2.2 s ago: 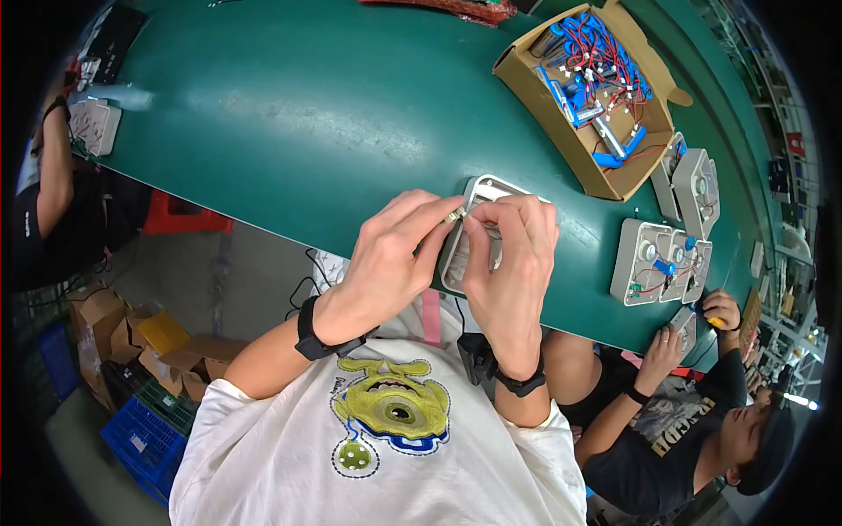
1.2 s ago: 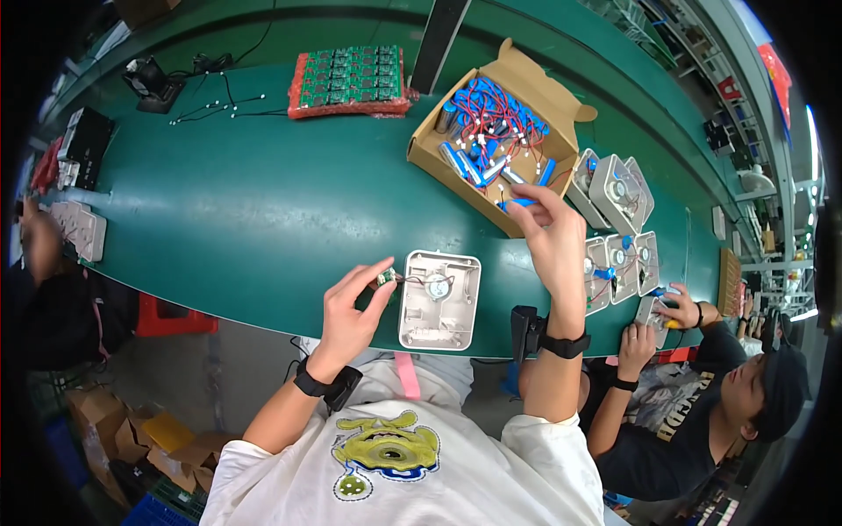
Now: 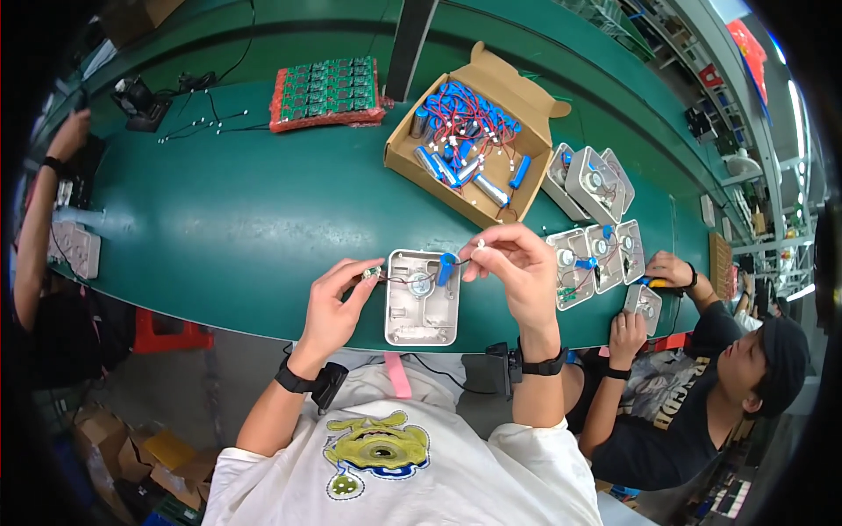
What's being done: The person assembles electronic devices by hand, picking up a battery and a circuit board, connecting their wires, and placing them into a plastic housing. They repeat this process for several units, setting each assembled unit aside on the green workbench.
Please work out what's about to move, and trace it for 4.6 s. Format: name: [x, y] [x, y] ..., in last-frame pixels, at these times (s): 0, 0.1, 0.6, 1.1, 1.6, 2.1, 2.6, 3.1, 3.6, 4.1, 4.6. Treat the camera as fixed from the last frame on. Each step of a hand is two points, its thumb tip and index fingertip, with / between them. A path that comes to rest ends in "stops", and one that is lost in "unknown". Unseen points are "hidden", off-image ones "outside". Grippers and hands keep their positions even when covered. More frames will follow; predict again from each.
white plastic housing with speaker: [422, 297] [422, 297] [422, 297] [422, 297] [422, 297] [422, 297] [414, 299] [411, 295] [433, 288] [519, 280] [562, 269]
blue battery with wires: [446, 268] [445, 269] [452, 260] [443, 260] [441, 276] [440, 292] [435, 297] [431, 299] [457, 289] [538, 282] [574, 266]
small green circuit board: [372, 274] [369, 267] [387, 275] [388, 278] [392, 285] [385, 274] [393, 318] [409, 330] [434, 324] hidden hidden
left hand: [372, 282]/[379, 262] [372, 278]/[377, 259] [384, 282]/[386, 261] [384, 283]/[389, 262] [390, 287]/[395, 269] [382, 282]/[387, 263] [395, 311]/[388, 305] [390, 312]/[384, 313] [409, 344]/[426, 327] [360, 315]/[364, 297] [217, 254]/[211, 246]
right hand: [475, 251]/[473, 239] [468, 250]/[465, 241] [400, 283]/[407, 279] [404, 283]/[410, 283] [403, 279]/[408, 278] [448, 315]/[461, 289] [420, 352]/[442, 311] [410, 355]/[439, 315] [419, 345]/[459, 306] [499, 310]/[532, 296] [546, 292]/[581, 277]

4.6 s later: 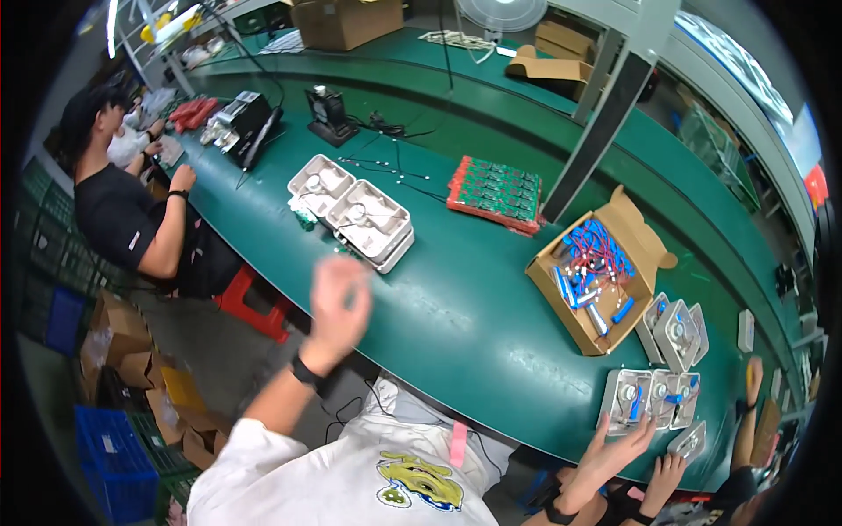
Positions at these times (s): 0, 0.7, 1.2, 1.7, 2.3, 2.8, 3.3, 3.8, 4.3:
white plastic housing with speaker: [368, 220] [368, 220] [494, 369] [504, 367] [518, 380] stops
white plastic housing with speaker: [321, 184] [383, 222] [450, 291] stops
small green circuit board: hidden [398, 316] [398, 316] [431, 332] [465, 348] [464, 352] [468, 348] [466, 355] [471, 357]
small green circuit board: [303, 214] [356, 253] [418, 315] stops
left hand: [363, 283]/[363, 274] [379, 219]/[373, 207] [423, 288]/[408, 251] [456, 382]/[468, 372] [464, 364]/[480, 357] [471, 359]/[486, 348] [472, 357]/[488, 347] [472, 361]/[483, 346] [475, 365]/[483, 350]
right hand: [607, 417]/[639, 411] [463, 352]/[487, 311] [522, 376]/[524, 370] [534, 370]/[544, 359] [534, 406]/[539, 398] [536, 371]/[535, 357] [547, 371]/[539, 363] [508, 368]/[510, 368] [498, 368]/[501, 366]

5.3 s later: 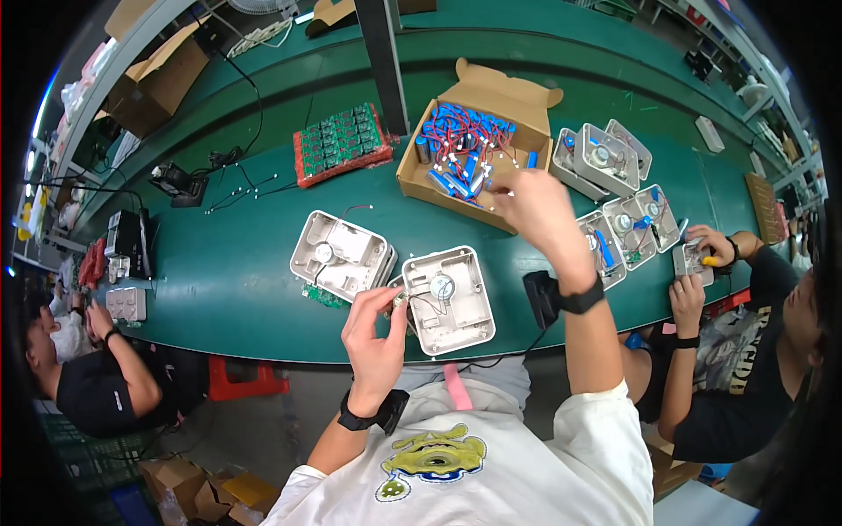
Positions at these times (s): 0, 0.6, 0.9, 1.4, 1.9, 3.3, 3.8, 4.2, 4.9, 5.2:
white plastic housing with speaker: [449, 301] [449, 301] [449, 301] [449, 301] [449, 301] [449, 301] [449, 301] [449, 301] [437, 293] [476, 289]
blue battery with wires: [458, 185] [486, 189] [507, 207] [500, 206] [483, 256] hidden hidden hidden [452, 273] [492, 262]
small green circuit board: [399, 301] [398, 303] [401, 303] [399, 303] [397, 300] [407, 301] [409, 302] [407, 301] [452, 317] [479, 325]
left hand: [402, 304]/[399, 285] [400, 310]/[399, 292] [401, 310]/[401, 292] [401, 310]/[400, 294] [400, 305]/[399, 288] [413, 305]/[403, 294] [412, 307]/[404, 294] [412, 310]/[405, 296] [427, 320]/[425, 303] [409, 335]/[418, 314]
right hand: [493, 195]/[496, 190] [507, 184]/[514, 189] [520, 188]/[518, 188] [517, 195]/[510, 183] [515, 204]/[504, 173] [426, 302]/[427, 294] [426, 300]/[425, 295] [424, 298]/[425, 292] [422, 339]/[449, 272] [465, 333]/[499, 270]

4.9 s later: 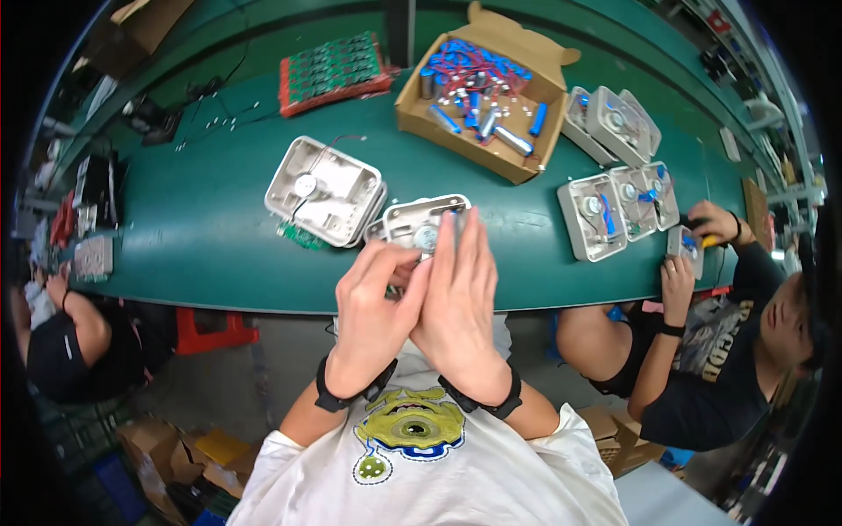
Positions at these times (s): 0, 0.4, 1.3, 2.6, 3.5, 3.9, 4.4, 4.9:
white plastic housing with speaker: [429, 239] [476, 238] [559, 221] stops
white plastic housing with speaker: [379, 237] [379, 237] [455, 251] [466, 262] stops
blue battery with wires: [449, 218] [497, 210] [569, 209] stops
blue battery with wires: [488, 125] [488, 125] [488, 125] [488, 125] [488, 125] [488, 125] [488, 125] [512, 137]
small green circuit board: [448, 267] [477, 279] [561, 244] stops
left hand: [417, 269]/[417, 250] [397, 285]/[409, 262] [421, 273]/[428, 247] [418, 261]/[416, 242] stops
right hand: [408, 290]/[447, 217] [457, 286]/[504, 219] [459, 290]/[440, 271] [458, 273]/[455, 269] [440, 259]/[444, 259] [442, 256]/[445, 254] [496, 117]/[504, 121] [518, 114]/[508, 100]

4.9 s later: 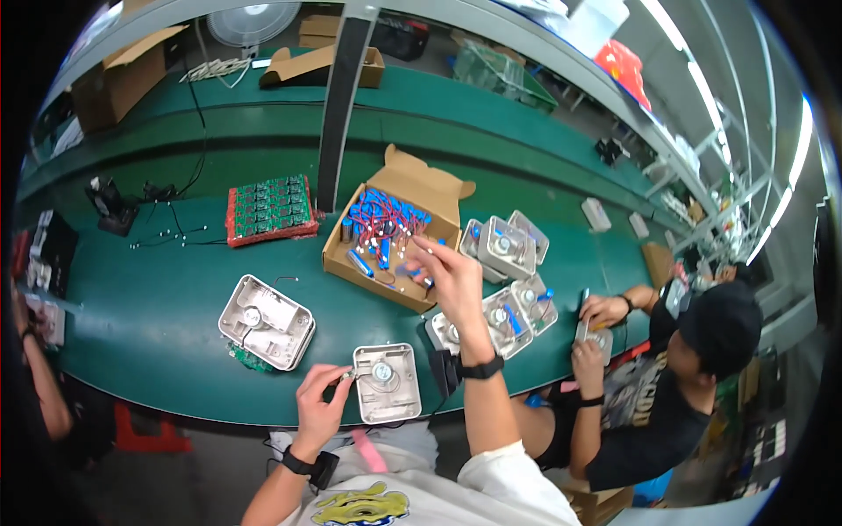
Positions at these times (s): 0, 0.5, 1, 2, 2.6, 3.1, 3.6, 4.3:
white plastic housing with speaker: [387, 383] [387, 383] [387, 383] [387, 383] [387, 383] [382, 375] [408, 360] [466, 336]
blue battery with wires: [416, 274] [412, 367] [405, 363] [392, 356] [401, 348] [392, 359] [410, 343] [475, 325]
small green circuit board: [349, 376] [354, 372] [359, 371] [374, 374] [358, 367] [375, 407] [416, 388] [473, 359]
left hand: [347, 382]/[348, 369] [353, 376]/[353, 362] [355, 377]/[354, 363] [359, 380]/[356, 368] [354, 375]/[355, 359] [381, 403]/[374, 401] [355, 411]/[358, 400] [226, 311]/[222, 308]
right hand: [420, 254]/[413, 243] [442, 329]/[425, 305] [396, 356]/[391, 352] [371, 379]/[373, 379] [408, 368]/[409, 338] [376, 430]/[412, 371] [397, 390]/[422, 351] [409, 371]/[424, 342]

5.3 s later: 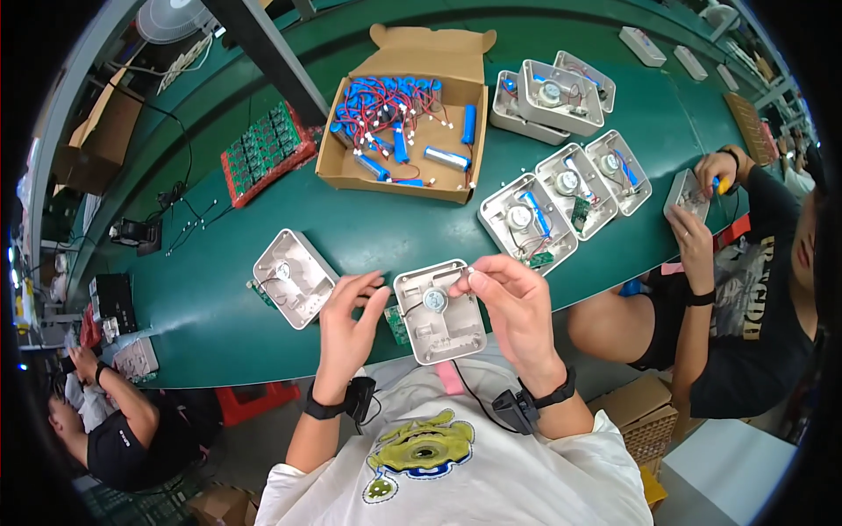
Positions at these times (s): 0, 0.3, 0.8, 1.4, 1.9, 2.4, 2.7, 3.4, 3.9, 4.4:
blue battery with wires: [447, 158] [447, 158] [447, 158] [447, 158] [447, 158] [447, 158] [445, 161] [439, 173] [433, 186] [452, 309]
small green circuit board: [396, 323] [398, 316] [401, 311] [403, 315] [407, 315] [392, 311] stops
left hand: [385, 294]/[378, 273] [396, 324]/[389, 296] [402, 317]/[393, 308] [404, 322]/[397, 304] [405, 325]/[401, 308] [396, 319]/[390, 303] stops
right hand: [474, 277]/[467, 271] [465, 285]/[462, 278] [421, 309]/[420, 306] [421, 311]/[421, 310] [421, 312]/[419, 313] [451, 181]/[449, 168] [440, 155]/[444, 146] [435, 181]/[416, 171] [432, 169]/[424, 169] [460, 296]/[454, 289]

